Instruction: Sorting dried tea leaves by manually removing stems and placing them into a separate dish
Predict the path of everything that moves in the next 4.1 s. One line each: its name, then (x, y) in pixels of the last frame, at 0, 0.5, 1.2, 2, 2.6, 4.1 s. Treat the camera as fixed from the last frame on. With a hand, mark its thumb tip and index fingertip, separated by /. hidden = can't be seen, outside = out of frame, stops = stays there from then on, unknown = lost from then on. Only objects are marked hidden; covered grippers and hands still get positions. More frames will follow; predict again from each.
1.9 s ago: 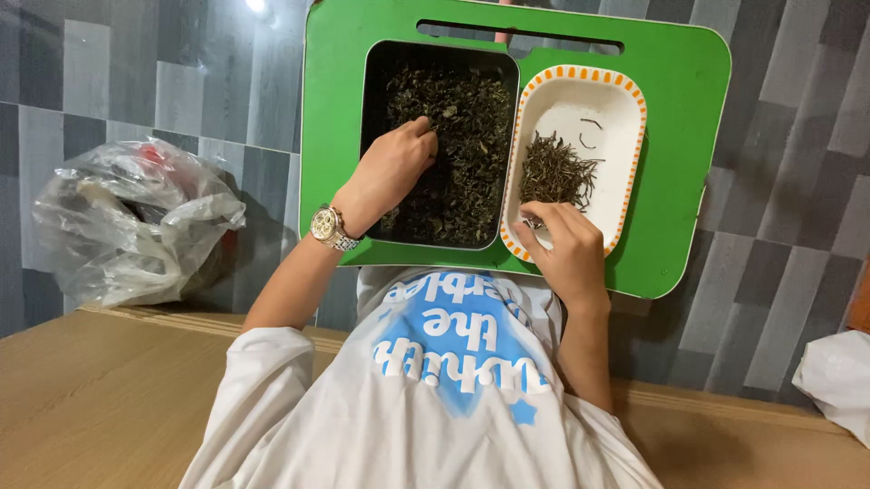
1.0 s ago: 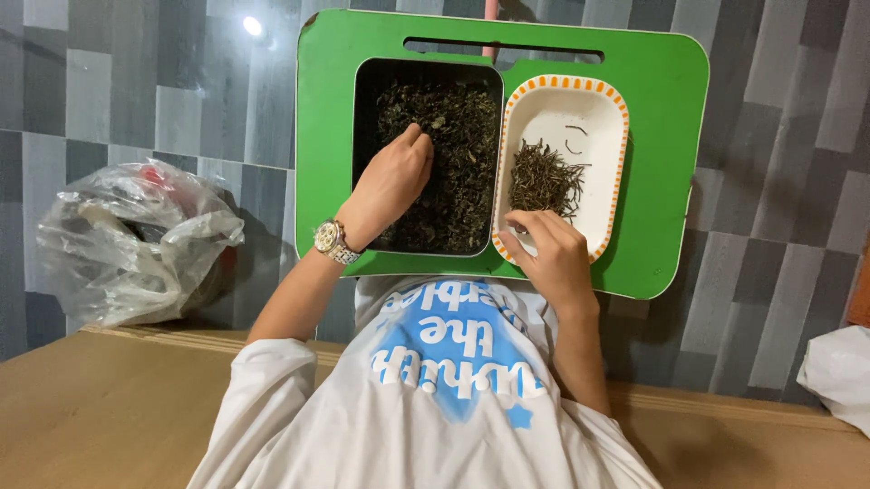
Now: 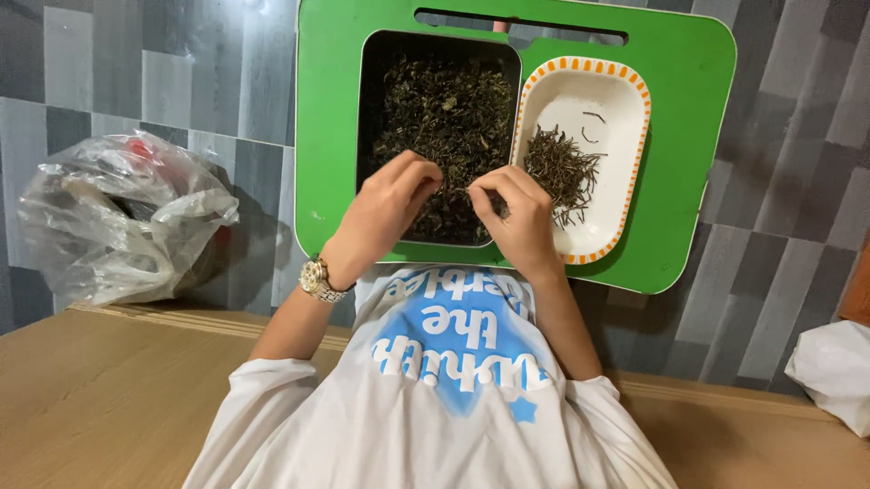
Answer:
dried tea stem: (455, 189) (563, 195) hidden hidden hidden hidden
left hand: (437, 183)/(440, 179) (439, 153)/(430, 150) (435, 170)/(437, 169) (435, 187)/(435, 185) (432, 163)/(418, 168) (415, 155)/(429, 140)
right hand: (470, 182)/(470, 191) (564, 197)/(564, 193) (467, 176)/(470, 166) (490, 185)/(489, 189) (554, 187)/(564, 189) (548, 187)/(546, 187)

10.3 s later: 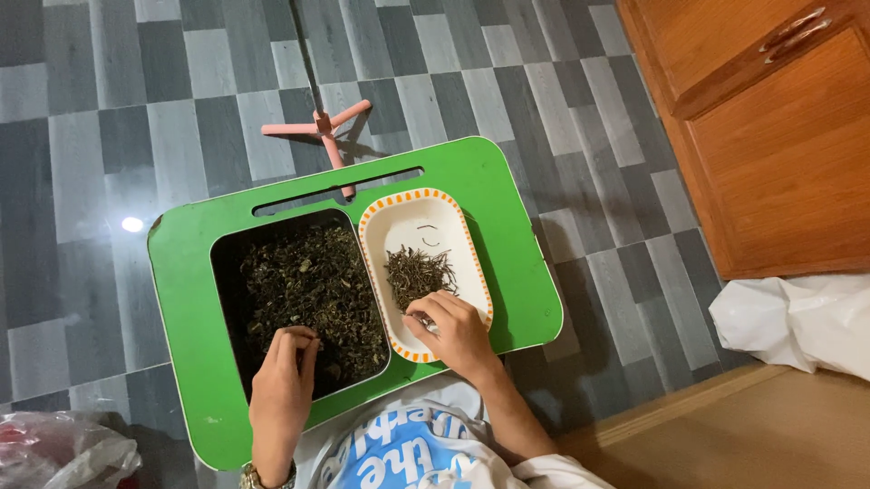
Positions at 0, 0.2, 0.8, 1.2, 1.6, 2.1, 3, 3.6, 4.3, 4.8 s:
dried tea stem: hidden hidden hidden hidden (345, 351) (353, 351) (356, 366) (359, 375) (397, 346) hidden
left hand: (315, 347)/(308, 352) (316, 346)/(311, 350) (316, 344)/(309, 348) (319, 347)/(311, 351) (352, 355)/(343, 369) (357, 359)/(352, 359) (357, 364)/(353, 359) (360, 375)/(361, 369) (341, 357)/(335, 354) (335, 350)/(323, 346)
right hand: (404, 317)/(412, 314) (405, 317)/(411, 314) (403, 316)/(410, 315) (402, 322)/(409, 315) (355, 353)/(349, 348) (357, 351)/(354, 350) (354, 371)/(358, 366) (356, 383)/(360, 377) (400, 339)/(403, 341) (428, 306)/(430, 309)

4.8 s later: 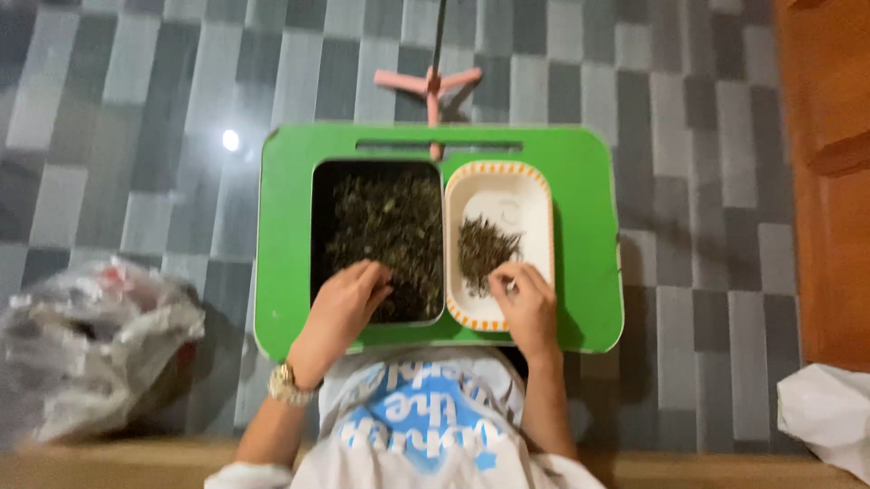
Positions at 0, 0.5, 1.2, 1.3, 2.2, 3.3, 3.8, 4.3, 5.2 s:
left hand: (392, 289)/(383, 282) (369, 231)/(363, 236) (389, 213)/(386, 211) (391, 210)/(386, 210) (379, 219)/(395, 198) (385, 251)/(376, 250) (407, 274)/(414, 272) (475, 286)/(474, 289) (467, 290)/(482, 284)

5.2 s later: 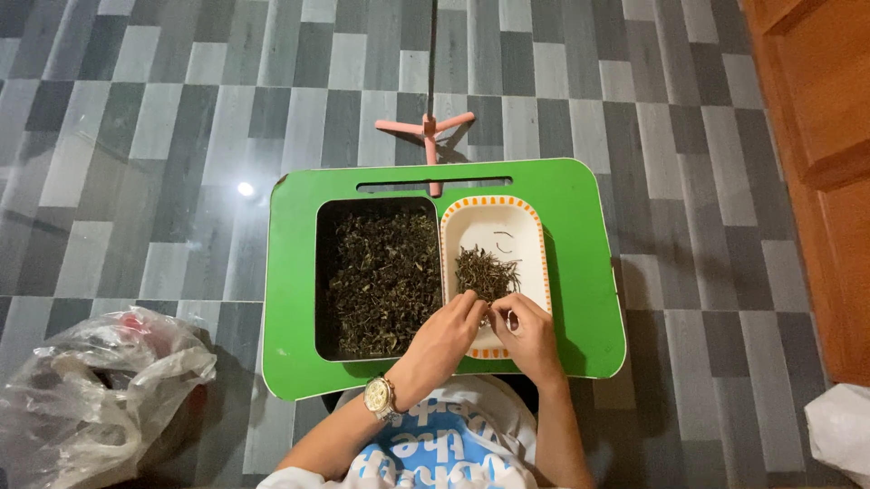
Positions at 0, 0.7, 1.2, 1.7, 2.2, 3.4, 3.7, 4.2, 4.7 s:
left hand: (467, 322)/(481, 316) (471, 310)/(462, 306) (405, 311)/(416, 280) (395, 284)/(402, 276) (391, 260)/(382, 267) (443, 307)/(439, 313) (369, 282)/(369, 281) (369, 282)/(366, 285) (378, 285)/(384, 282)
right hand: (492, 308)/(491, 315) (493, 303)/(493, 306) (487, 300)/(487, 301) (485, 305)/(487, 305) (485, 309)/(486, 313) (482, 315)/(485, 324) (486, 315)/(496, 338) (482, 311)/(497, 329) (484, 309)/(490, 320)

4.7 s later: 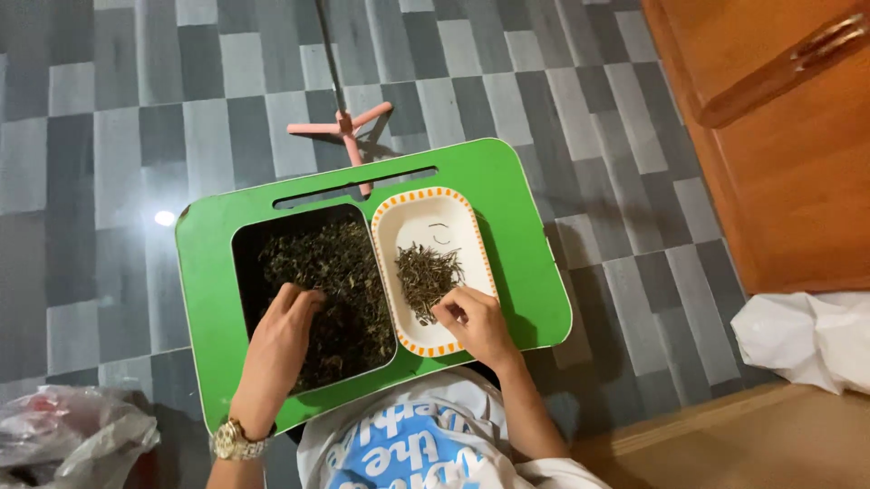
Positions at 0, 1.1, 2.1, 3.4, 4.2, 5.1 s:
left hand: (316, 306)/(323, 300) (416, 314)/(413, 313) (299, 293)/(301, 292) (330, 304)/(326, 302) (370, 296)/(370, 290) (310, 294)/(317, 286)

